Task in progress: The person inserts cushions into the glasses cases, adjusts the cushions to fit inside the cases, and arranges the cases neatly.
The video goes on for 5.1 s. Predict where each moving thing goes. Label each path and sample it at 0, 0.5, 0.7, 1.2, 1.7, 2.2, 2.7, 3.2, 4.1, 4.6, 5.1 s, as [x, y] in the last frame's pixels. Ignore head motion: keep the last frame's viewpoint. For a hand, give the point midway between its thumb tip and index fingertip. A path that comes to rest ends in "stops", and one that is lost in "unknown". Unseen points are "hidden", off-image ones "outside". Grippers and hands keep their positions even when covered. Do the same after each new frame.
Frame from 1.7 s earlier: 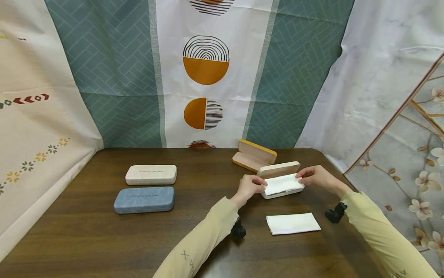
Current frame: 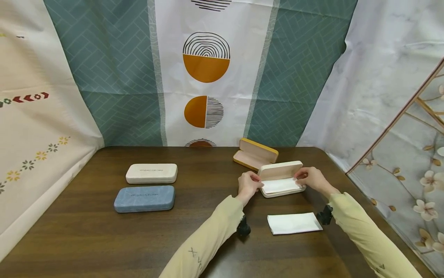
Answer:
left hand: [260, 183] [261, 173] [263, 174] [263, 172] [258, 169] [259, 172] [260, 174] [260, 176] stops
right hand: [294, 180] [303, 169] [304, 165] [299, 166] [295, 168] [295, 169] [296, 172] [296, 173] [299, 177] [300, 179] [300, 180]

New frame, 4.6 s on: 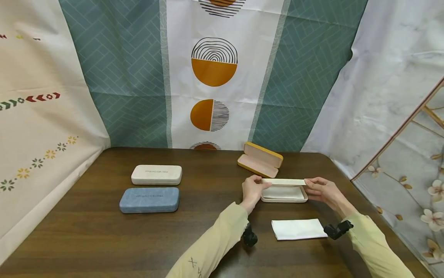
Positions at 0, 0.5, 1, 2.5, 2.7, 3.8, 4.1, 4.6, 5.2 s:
white glasses case: [284, 190] [284, 190] [284, 191] [281, 191] [273, 190] [229, 179] [222, 176] stops
left hand: [266, 182] [266, 183] [265, 184] [261, 189] [253, 188] [208, 176] [200, 174] [198, 173] [222, 170]
right hand: [305, 184] [305, 185] [304, 186] [300, 192] [292, 191] [246, 178] [238, 175] [236, 175] [265, 183]

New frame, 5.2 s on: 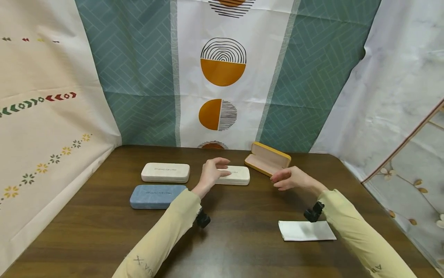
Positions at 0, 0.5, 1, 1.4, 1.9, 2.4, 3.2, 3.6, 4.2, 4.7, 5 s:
white folded cloth cushion: [306, 230] [306, 230] [310, 229] [310, 229] [302, 206] [287, 187] [271, 171] [266, 167] [265, 163] stops
left hand: [229, 169] [269, 209] [281, 220] [280, 225] [278, 201] [265, 180] [250, 165] [247, 160] [247, 158] stops
right hand: [272, 183] [305, 211] [320, 222] [322, 224] [315, 203] [303, 186] [284, 175] [280, 174] [279, 170] stops

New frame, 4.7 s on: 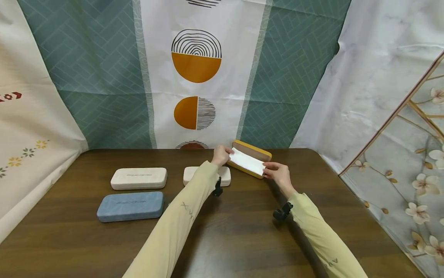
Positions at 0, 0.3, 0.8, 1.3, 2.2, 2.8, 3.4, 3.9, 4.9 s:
white folded cloth cushion: [246, 161] [246, 161] [247, 164] [250, 165] [261, 169] [264, 172] [265, 177] stops
yellow glasses case: [249, 159] [249, 159] [249, 159] [252, 159] [261, 163] [261, 166] [264, 172] stops
left hand: [228, 155] [228, 155] [229, 155] [226, 158] [240, 166] [248, 179] [247, 183] [248, 162] [244, 161]
right hand: [261, 167] [261, 167] [262, 169] [268, 169] [278, 168] [279, 170] [282, 173] [286, 160] [280, 162]

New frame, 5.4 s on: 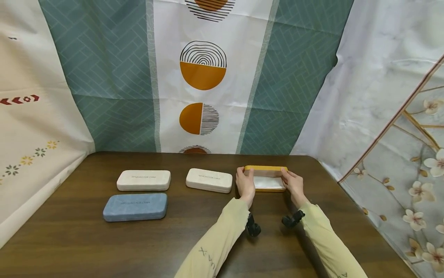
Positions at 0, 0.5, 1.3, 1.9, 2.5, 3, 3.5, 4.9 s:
yellow glasses case: [266, 178] [267, 180] [267, 182] [267, 183] [267, 183] [269, 187] [273, 197] [220, 204]
left hand: [247, 168] [247, 171] [248, 175] [250, 177] [251, 182] [253, 188] [254, 200] [196, 204]
right hand: [281, 169] [282, 172] [284, 175] [285, 178] [285, 183] [288, 186] [293, 195] [241, 203]

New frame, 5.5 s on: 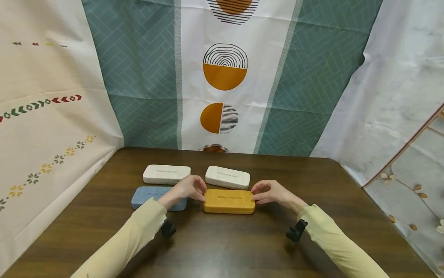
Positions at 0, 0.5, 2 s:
left hand: [203, 194] [206, 173] [208, 194]
right hand: [251, 195] [249, 180] [249, 194]

